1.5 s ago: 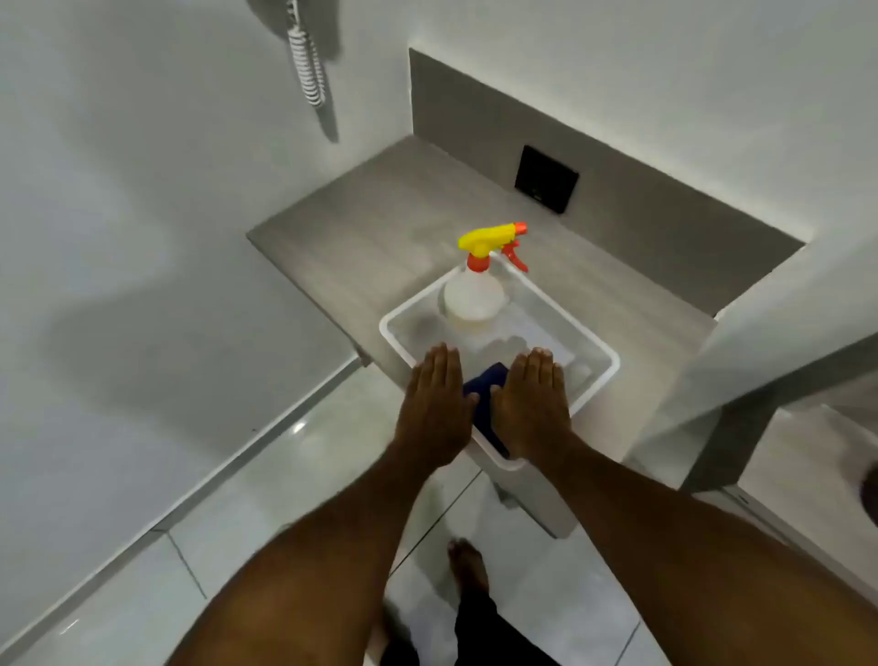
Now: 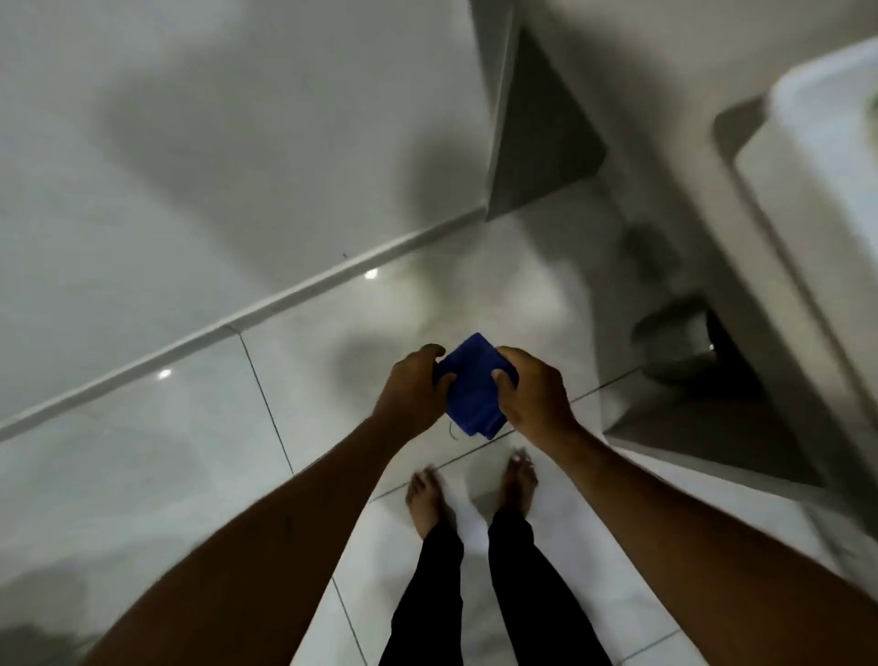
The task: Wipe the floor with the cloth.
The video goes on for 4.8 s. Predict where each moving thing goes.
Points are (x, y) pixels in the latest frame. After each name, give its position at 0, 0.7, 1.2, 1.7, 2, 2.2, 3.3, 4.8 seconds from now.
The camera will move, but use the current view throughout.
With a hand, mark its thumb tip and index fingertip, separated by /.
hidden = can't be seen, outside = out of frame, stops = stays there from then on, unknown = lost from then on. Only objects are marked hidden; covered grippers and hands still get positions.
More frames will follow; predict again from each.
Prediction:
folded blue cloth: (475, 384) (486, 411) (489, 401) (465, 430) (451, 423) (465, 409) (496, 418) (526, 402)
left hand: (449, 373)/(442, 351) (472, 412)/(470, 408) (418, 430)/(410, 376) (419, 433)/(407, 371) (419, 433)/(408, 371) (419, 433)/(408, 371) (457, 431)/(443, 367) (425, 441)/(391, 388)
right hand: (503, 370)/(493, 359) (500, 404)/(497, 394) (489, 407)/(497, 386) (469, 442)/(455, 421) (447, 435)/(443, 408) (469, 415)/(456, 394) (496, 428)/(492, 402) (505, 402)/(536, 399)

